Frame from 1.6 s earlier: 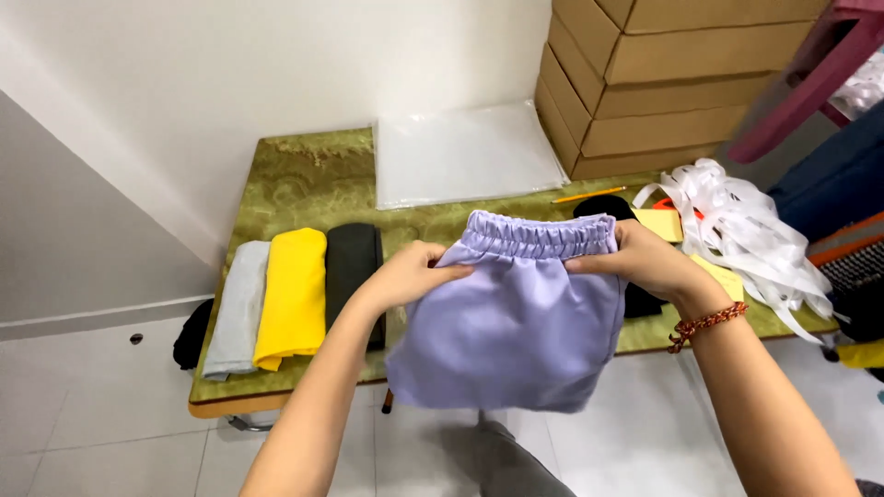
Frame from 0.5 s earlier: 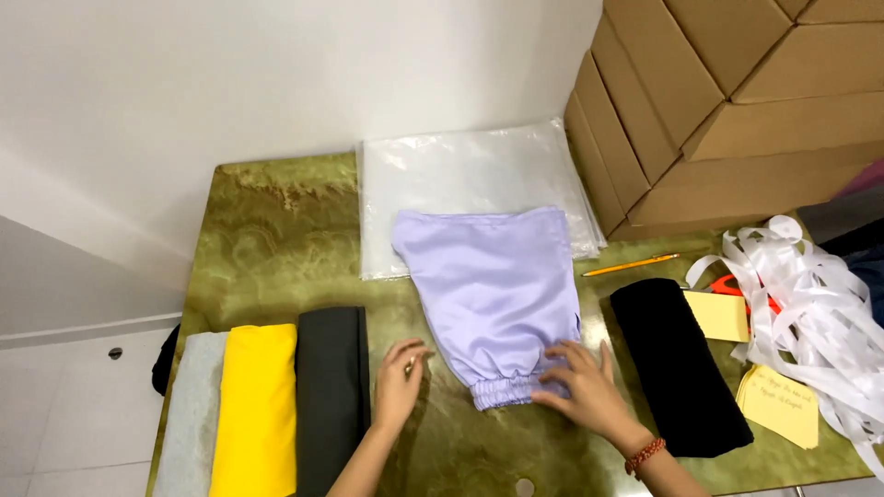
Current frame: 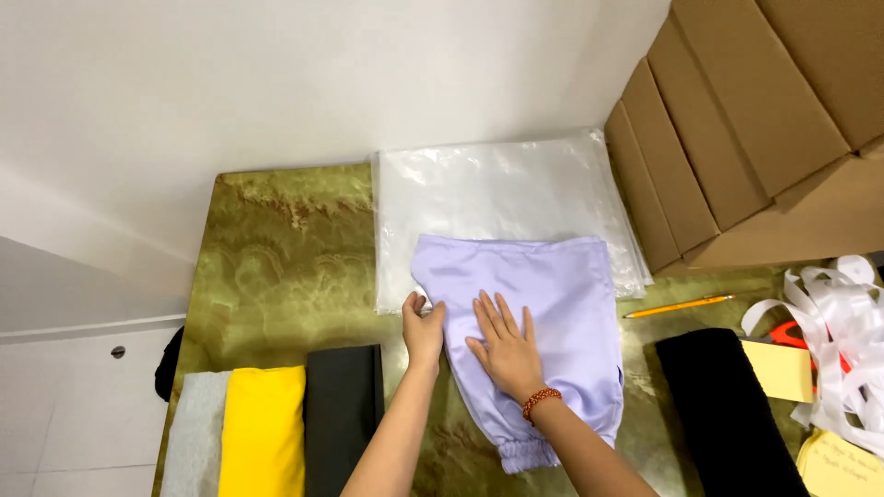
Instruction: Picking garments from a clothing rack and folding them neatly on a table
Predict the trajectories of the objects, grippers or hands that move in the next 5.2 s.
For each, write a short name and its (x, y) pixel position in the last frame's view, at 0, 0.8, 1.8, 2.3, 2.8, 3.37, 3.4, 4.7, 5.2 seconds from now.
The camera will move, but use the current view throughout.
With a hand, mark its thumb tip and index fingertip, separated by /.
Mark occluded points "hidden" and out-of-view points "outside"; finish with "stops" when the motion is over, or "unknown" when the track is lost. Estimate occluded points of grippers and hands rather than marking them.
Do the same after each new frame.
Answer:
lavender satin shorts: (532, 338) (547, 349) (552, 361) (541, 361) (536, 363) (530, 342) (530, 340) (513, 343) (505, 361)
left hand: (443, 304)/(413, 294) (505, 328)/(502, 297) (466, 420)/(517, 412) (487, 396)/(481, 389) (481, 434)/(495, 393) (476, 347)/(460, 333) (475, 342)/(457, 328) (473, 315)/(449, 281) (496, 400)/(500, 360)
right hand: (466, 339)/(472, 302) (502, 300)/(501, 279) (610, 435)/(584, 404) (585, 407)/(601, 392) (581, 441)/(575, 395) (579, 347)/(596, 321) (578, 343)/(598, 316) (523, 335)/(533, 324) (503, 414)/(516, 367)

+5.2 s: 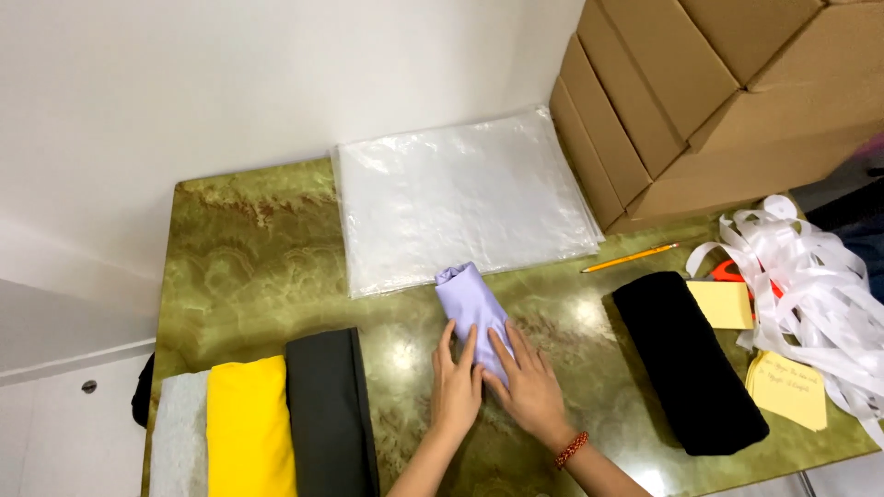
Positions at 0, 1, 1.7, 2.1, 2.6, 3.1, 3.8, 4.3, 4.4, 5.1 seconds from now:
lavender satin shorts: (478, 320) (611, 365) (615, 351) (622, 347) (616, 327) stops
rolled black fuzzy garment: (688, 362) (678, 356) (674, 343) (670, 337) (657, 310) stops
blank yellow note pad: (721, 304) (726, 299) (702, 281) (731, 284) stops
left hand: (476, 364)/(476, 326) (644, 407)/(613, 347) (650, 391)/(618, 336) (664, 388)/(625, 331) (824, 431)/(846, 404) outside unknown
right hand: (484, 375)/(492, 331) (715, 336)/(708, 309) (690, 302)/(702, 265) (709, 350)/(715, 311) (875, 404)/outside outside unknown

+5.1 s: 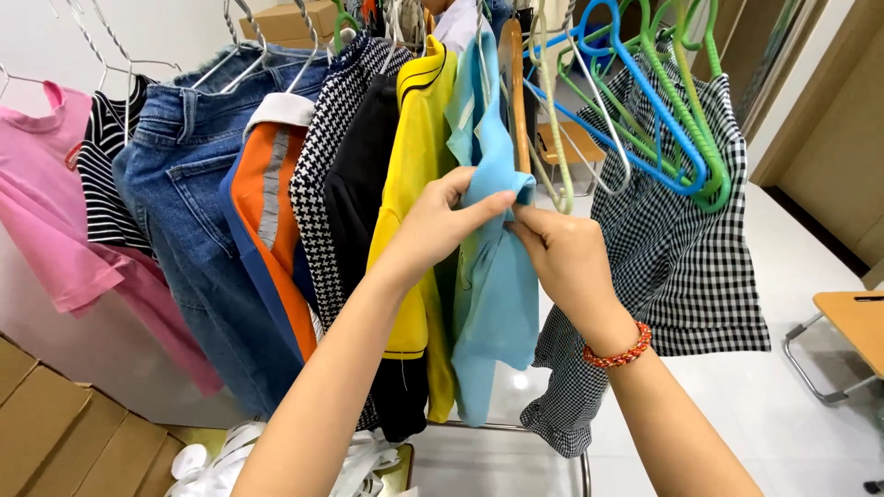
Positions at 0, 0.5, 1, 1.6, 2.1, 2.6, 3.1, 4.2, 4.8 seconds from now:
light blue polo shirt: (497, 248) (505, 265) (522, 287) (528, 299) (540, 332) (566, 390) (565, 496) outside outside
white wire hanger: (481, 34) (481, 34) (481, 34) (481, 34) (482, 92) (473, 172) (473, 172) hidden hidden
left hand: (510, 200)/(504, 185) (499, 194)/(503, 184) (480, 167)/(463, 214) (468, 141)/(458, 133) (461, 74)/(443, 50) (493, 244)/(469, 196) outside/(517, 490) outside outside
right hand: (518, 215)/(513, 230) (571, 269)/(559, 252) (547, 229)/(546, 234) (559, 220)/(550, 218) (564, 213)/(562, 203) (588, 275)/(576, 282) (581, 452)/(566, 463) outside outside

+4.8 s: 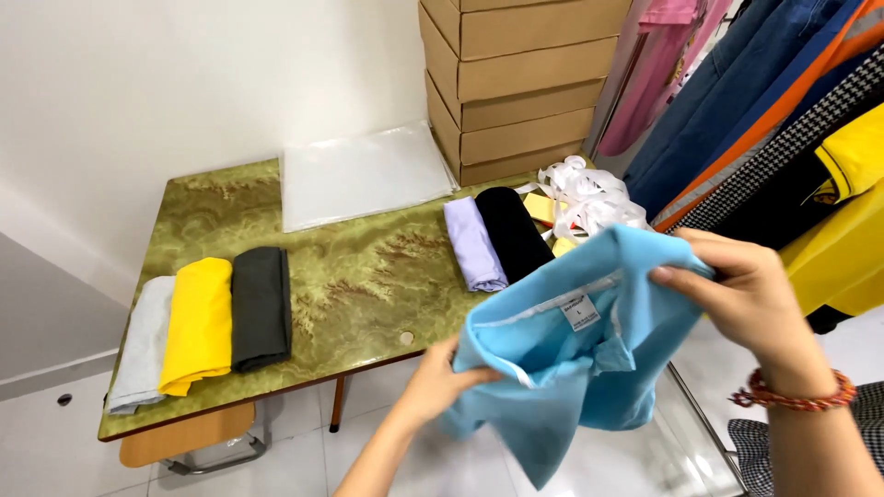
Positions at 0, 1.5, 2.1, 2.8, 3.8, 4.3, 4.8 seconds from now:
light blue polo shirt: (573, 345) (481, 347) (461, 351) (490, 314) (540, 308) (472, 307) (384, 346)
left hand: (499, 375)/(496, 343) (473, 284)/(473, 277) (449, 273)/(463, 270) (423, 314)/(435, 301) (414, 322)/(419, 321) (336, 315)/(331, 308) (304, 449)/(305, 422)
right hand: (651, 276)/(661, 284) (483, 291)/(478, 260) (488, 284)/(494, 267) (488, 235)/(490, 202) (569, 224)/(576, 189) (563, 246)/(566, 214) (464, 248)/(456, 220)

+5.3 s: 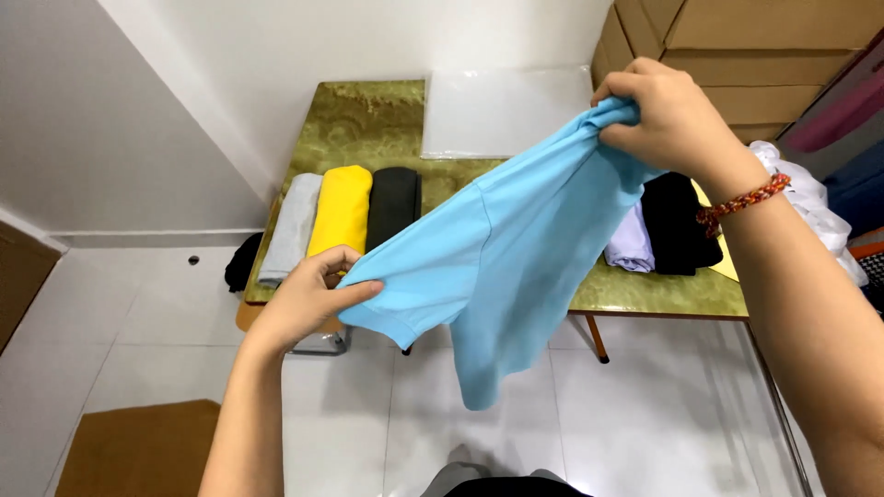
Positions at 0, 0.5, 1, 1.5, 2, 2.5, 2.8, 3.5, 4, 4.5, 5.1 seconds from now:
light blue polo shirt: (518, 248) (504, 176) (504, 154) (499, 156) (502, 143) (503, 151) (512, 150) (507, 154) (505, 180) (507, 192) (507, 180)
left hand: (380, 285)/(368, 284) (370, 153)/(366, 155) (401, 115)/(396, 111) (415, 128)/(402, 140) (421, 135)/(422, 126) (496, 176)/(521, 138) (497, 129)/(489, 119) (490, 119)/(488, 118) (476, 142)/(476, 147) (481, 139)/(475, 150) (482, 127)/(479, 134)
right hand: (612, 131)/(596, 113) (600, 47)/(585, 33) (543, 60)/(540, 43) (523, 109)/(517, 109) (445, 170)/(443, 143) (524, 120)/(525, 127) (542, 102)/(559, 108) (543, 112)/(542, 106) (554, 146)/(544, 154) (556, 155)/(557, 154) (550, 144)/(553, 146)

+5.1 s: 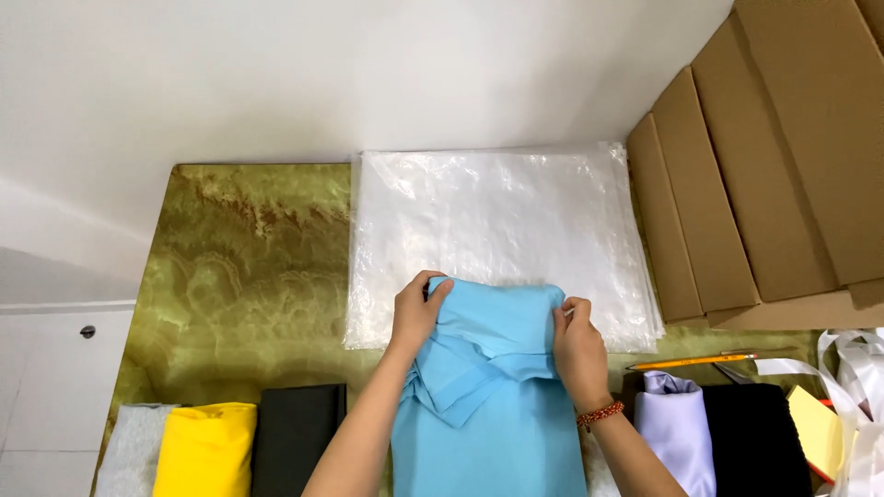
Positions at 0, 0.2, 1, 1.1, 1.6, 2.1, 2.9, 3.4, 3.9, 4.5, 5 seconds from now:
light blue polo shirt: (490, 387) (490, 385) (481, 383) (484, 401) (483, 414) (482, 410) (487, 416) (514, 475) outside (463, 495) (453, 483)
left hand: (449, 281)/(445, 278) (457, 299)/(446, 282) (428, 283)/(424, 263) (415, 297)/(416, 283) (431, 391)/(435, 372) (445, 368)/(428, 303) (425, 362)/(416, 317) (424, 457)/(440, 435) (424, 490)/(376, 458) outside outside/(449, 490)
right hand: (560, 314)/(565, 314) (541, 296)/(574, 272) (549, 285)/(544, 268) (538, 310)/(537, 284) (568, 342)/(547, 323) (529, 326)/(546, 316) (528, 356)/(524, 302) (593, 420)/(552, 391) (558, 396)/(587, 380) (525, 416)/(546, 403) (527, 411)/(550, 391)

